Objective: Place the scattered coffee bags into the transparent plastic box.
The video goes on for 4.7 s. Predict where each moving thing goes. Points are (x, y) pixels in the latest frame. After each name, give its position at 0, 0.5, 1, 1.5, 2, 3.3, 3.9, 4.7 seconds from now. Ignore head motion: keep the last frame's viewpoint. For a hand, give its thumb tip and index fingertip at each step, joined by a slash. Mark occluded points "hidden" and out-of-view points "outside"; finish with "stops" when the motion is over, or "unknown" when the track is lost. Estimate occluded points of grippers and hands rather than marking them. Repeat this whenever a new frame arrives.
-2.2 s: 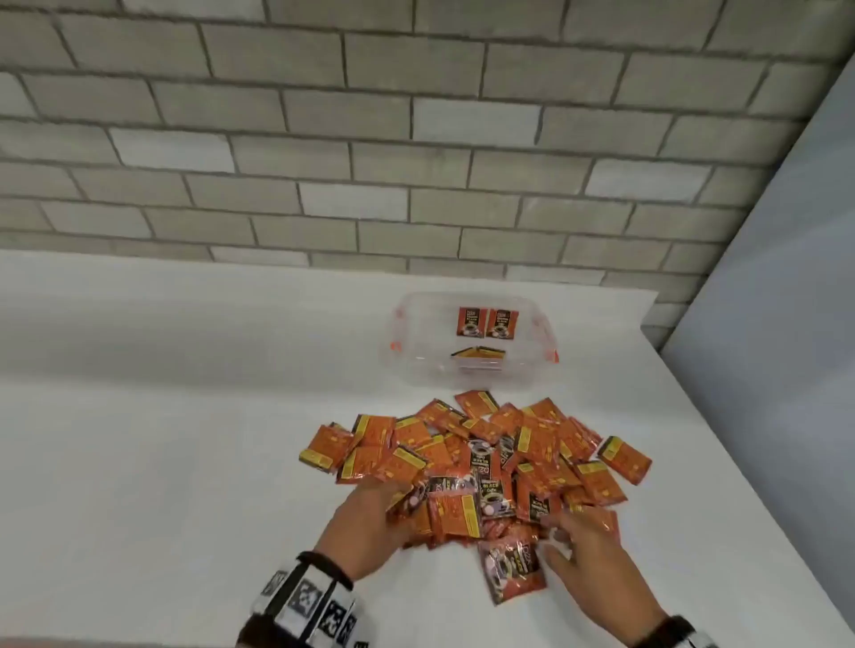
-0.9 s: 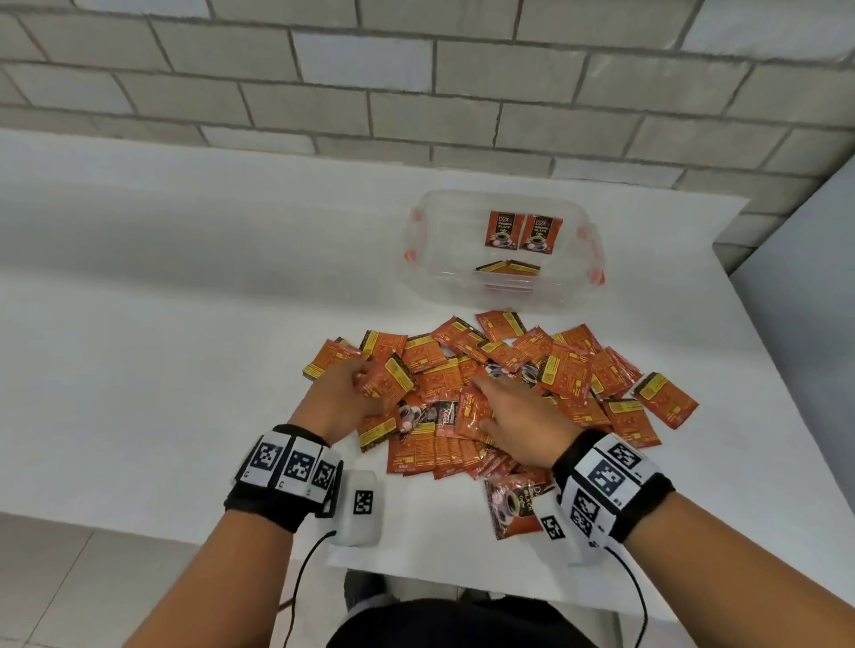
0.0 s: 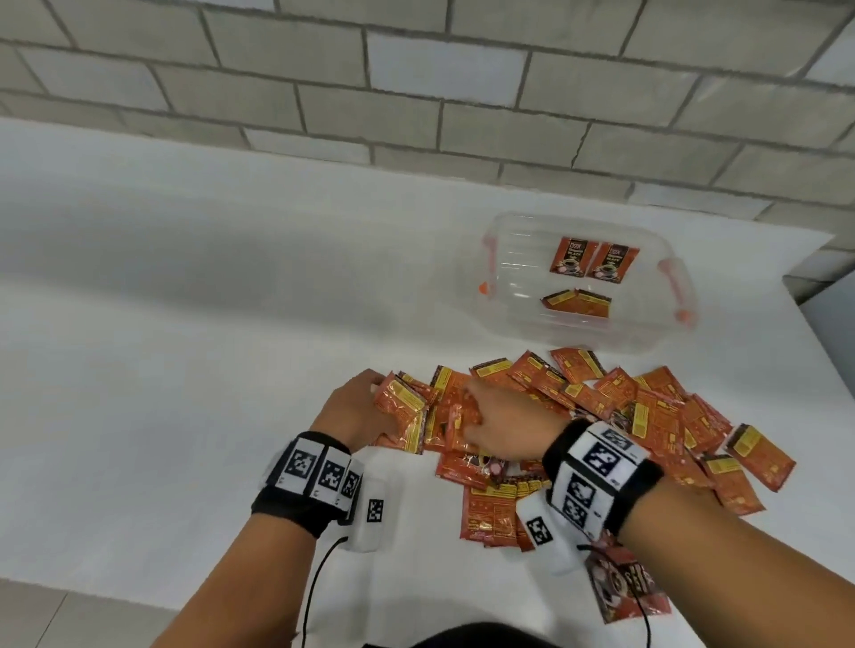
bunch of orange coffee bags: (405, 410) (408, 407) (426, 374) (541, 249) (561, 298) (534, 300) stops
bunch of orange coffee bags: (456, 417) (454, 410) (509, 392) (606, 271) (582, 304) stops
bunch of orange coffee bags: hidden hidden hidden hidden hidden (449, 381) (477, 429) (486, 401)
bunch of orange coffee bags: hidden hidden hidden hidden hidden hidden (583, 409) (554, 423)
left hand: (396, 429)/(393, 392) (405, 426)/(396, 396) (421, 393)/(426, 364) (542, 263)/(533, 249) (560, 295)/(528, 278) (446, 383)/(441, 362) (478, 440)/(475, 407) (489, 412)/(489, 355)
right hand: (461, 427)/(456, 382) (451, 441)/(462, 410) (510, 393)/(514, 374) (612, 273)/(607, 269) (578, 292)/(604, 293) (577, 383)/(580, 358) (579, 418)/(600, 415) (550, 447)/(576, 403)

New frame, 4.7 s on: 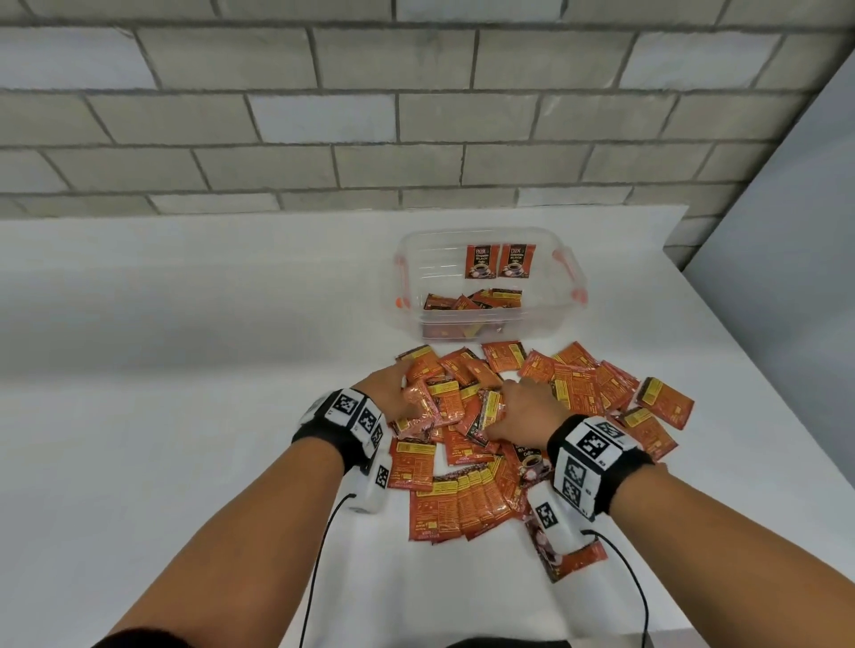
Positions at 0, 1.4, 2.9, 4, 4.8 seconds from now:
bunch of orange coffee bags: (421, 405) (419, 383) (415, 375) (461, 297) (449, 300)
bunch of orange coffee bags: (484, 412) (503, 359) (488, 367) (488, 292) (495, 299)
left hand: (423, 414)/(417, 362) (422, 390)/(402, 353) (413, 379)/(397, 363) (449, 277)/(443, 289) (419, 337)/(406, 348)
right hand: (481, 434)/(502, 389) (495, 363)/(523, 357) (488, 388)/(506, 348) (487, 288)/(493, 288) (516, 360)/(508, 351)

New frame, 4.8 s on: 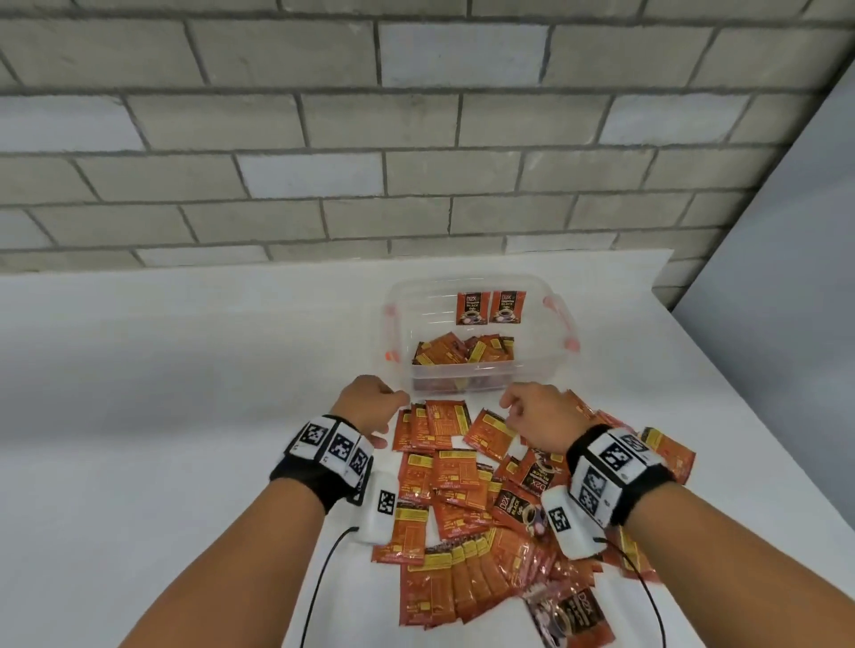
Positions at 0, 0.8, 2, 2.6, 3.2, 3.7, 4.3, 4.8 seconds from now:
bunch of orange coffee bags: (427, 424) (415, 428) (397, 423) (416, 456) (419, 470) (372, 338) (452, 348) (432, 339)
bunch of orange coffee bags: (490, 433) (490, 421) (471, 415) (461, 414) (477, 406) (492, 332) (485, 343) (479, 342)
left hand: (408, 395)/(395, 406) (398, 410)/(393, 429) (403, 439)/(397, 400) (415, 481)/(411, 443) (412, 489)/(414, 448) (362, 347)/(370, 334) (438, 336)/(437, 346) (383, 394)/(381, 392)
right hand: (509, 417)/(501, 406) (484, 415)/(490, 382) (471, 424)/(484, 411) (457, 428)/(481, 418) (469, 417)/(489, 385) (488, 334)/(494, 323) (470, 328)/(494, 334) (507, 365)/(504, 356)

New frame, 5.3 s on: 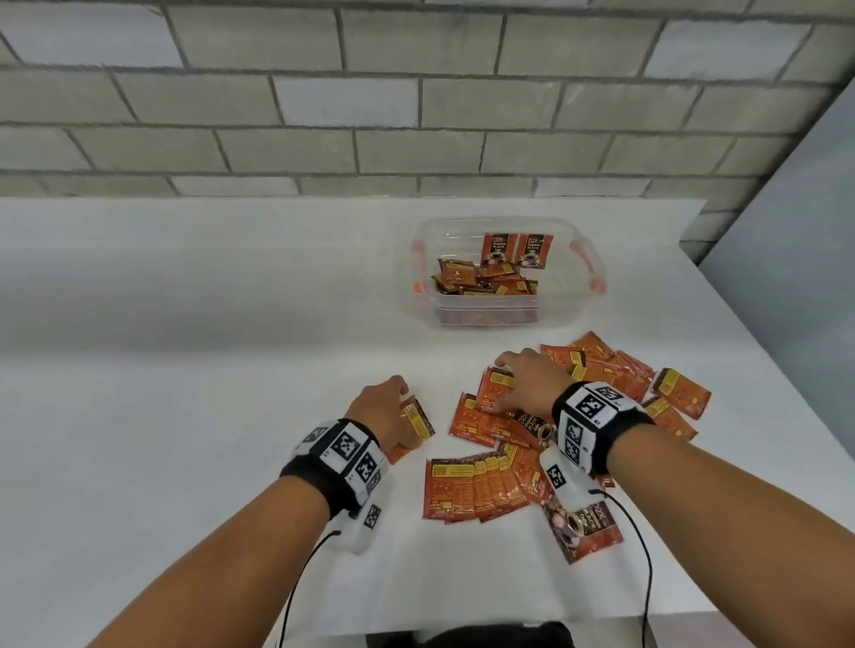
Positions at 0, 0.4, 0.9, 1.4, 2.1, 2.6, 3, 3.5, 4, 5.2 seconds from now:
bunch of orange coffee bags: (412, 426) (448, 421) (482, 420) (464, 392) (512, 408) (511, 406) (493, 392) (455, 318) (478, 273) (464, 278)
bunch of orange coffee bags: (496, 389) (520, 363) (506, 385) (554, 356) (546, 417) (539, 413) (549, 412) (547, 330) (508, 279) (511, 279)
left hand: (419, 442)/(407, 394) (460, 430)/(449, 400) (489, 445)/(463, 392) (476, 404)/(459, 377) (507, 437)/(503, 389) (508, 428)/(494, 392) (486, 409)/(474, 383) (447, 316)/(450, 302) (460, 273)/(452, 258) (456, 490)/(453, 453)
right hand: (490, 407)/(496, 361) (516, 362)/(519, 342) (500, 391)/(508, 367) (553, 354)/(548, 339) (546, 433)/(523, 399) (540, 433)/(523, 388) (555, 440)/(530, 393) (548, 327)/(534, 310) (523, 271)/(522, 277) (476, 488)/(470, 450)

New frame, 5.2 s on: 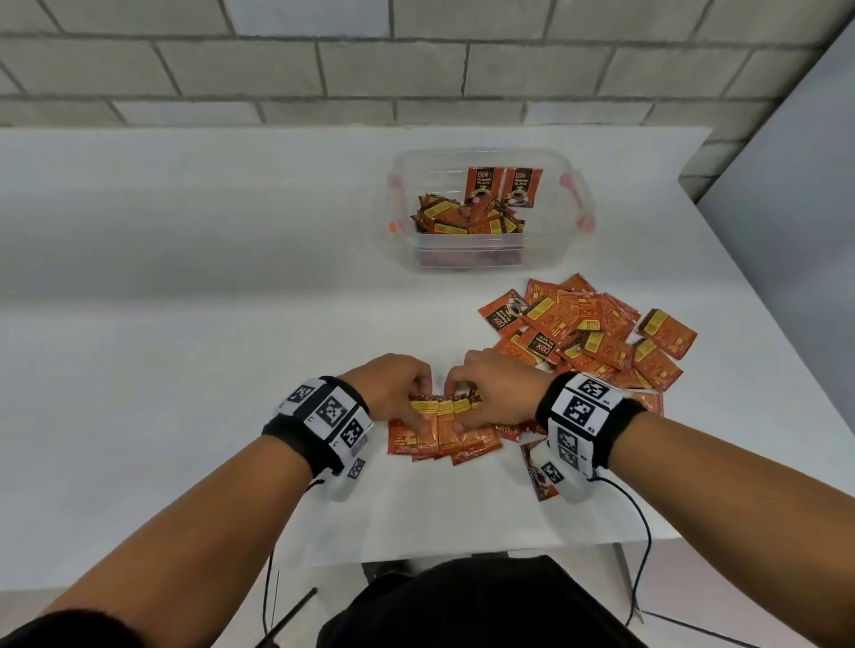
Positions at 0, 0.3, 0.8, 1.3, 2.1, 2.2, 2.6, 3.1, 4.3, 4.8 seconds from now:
bunch of orange coffee bags: (418, 428) (419, 412) (412, 380) (432, 366) (471, 413) (467, 404) (439, 338) (440, 204) (450, 213) (450, 213)
bunch of orange coffee bags: (469, 429) (473, 430) (481, 416) (490, 414) (513, 395) (515, 385) (534, 310) (496, 201) (501, 217) (501, 217)
bunch of orange coffee bags: hidden hidden hidden hidden hidden hidden hidden hidden (595, 329) (600, 351)
left hand: (431, 432)/(428, 397) (425, 419)/(424, 386) (428, 384)/(422, 366) (445, 365)/(440, 351) (488, 425)/(484, 384) (484, 414)/(478, 380) (448, 345)/(436, 335) (446, 195)/(427, 197) (530, 340)/(523, 331) (535, 375)/(527, 352)
right hand: (450, 430)/(446, 394) (458, 433)/(455, 394) (490, 411)/(470, 378) (499, 415)/(492, 402) (512, 398)/(513, 361) (515, 385)/(513, 350) (538, 312)/(541, 284) (514, 196)/(518, 170) (588, 338)/(583, 310) (591, 356)/(599, 336)

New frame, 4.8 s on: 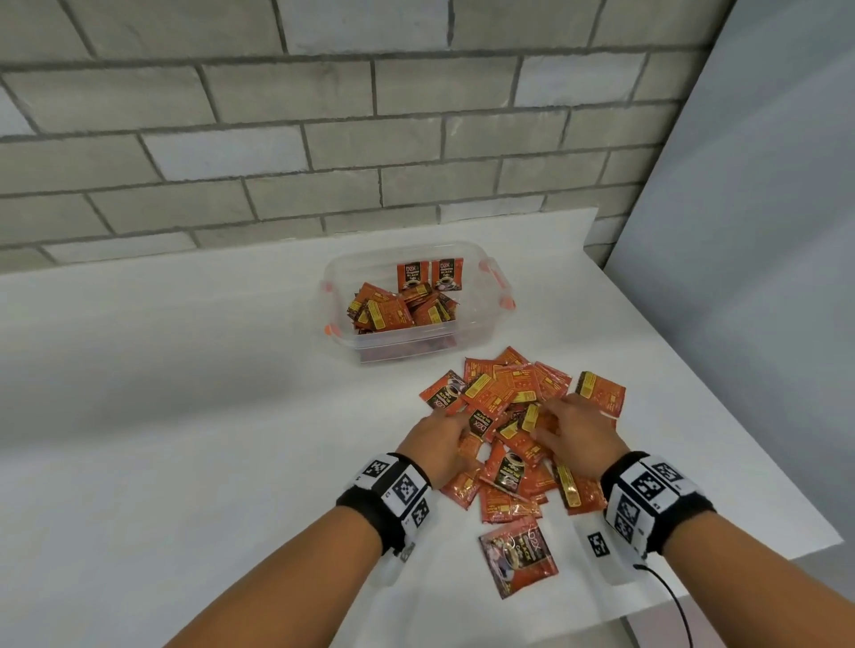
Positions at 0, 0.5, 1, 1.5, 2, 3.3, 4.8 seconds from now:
bunch of orange coffee bags: (464, 477) (422, 466) (483, 468) (463, 457) (516, 438) (386, 298) (383, 312)
bunch of orange coffee bags: (538, 422) (556, 424) (589, 425) (615, 428) (590, 472) (429, 290) (429, 304)
left hand: (481, 458)/(471, 434) (432, 448)/(429, 451) (504, 498)/(483, 455) (477, 480)/(458, 438) (525, 469)/(511, 396) (397, 284)/(377, 298) (445, 416)/(418, 388)
right hand: (530, 429)/(536, 406) (558, 425)/(558, 405) (578, 446)/(579, 399) (594, 449)/(591, 409) (594, 493)/(590, 459) (430, 288)/(440, 279) (477, 417)/(486, 392)

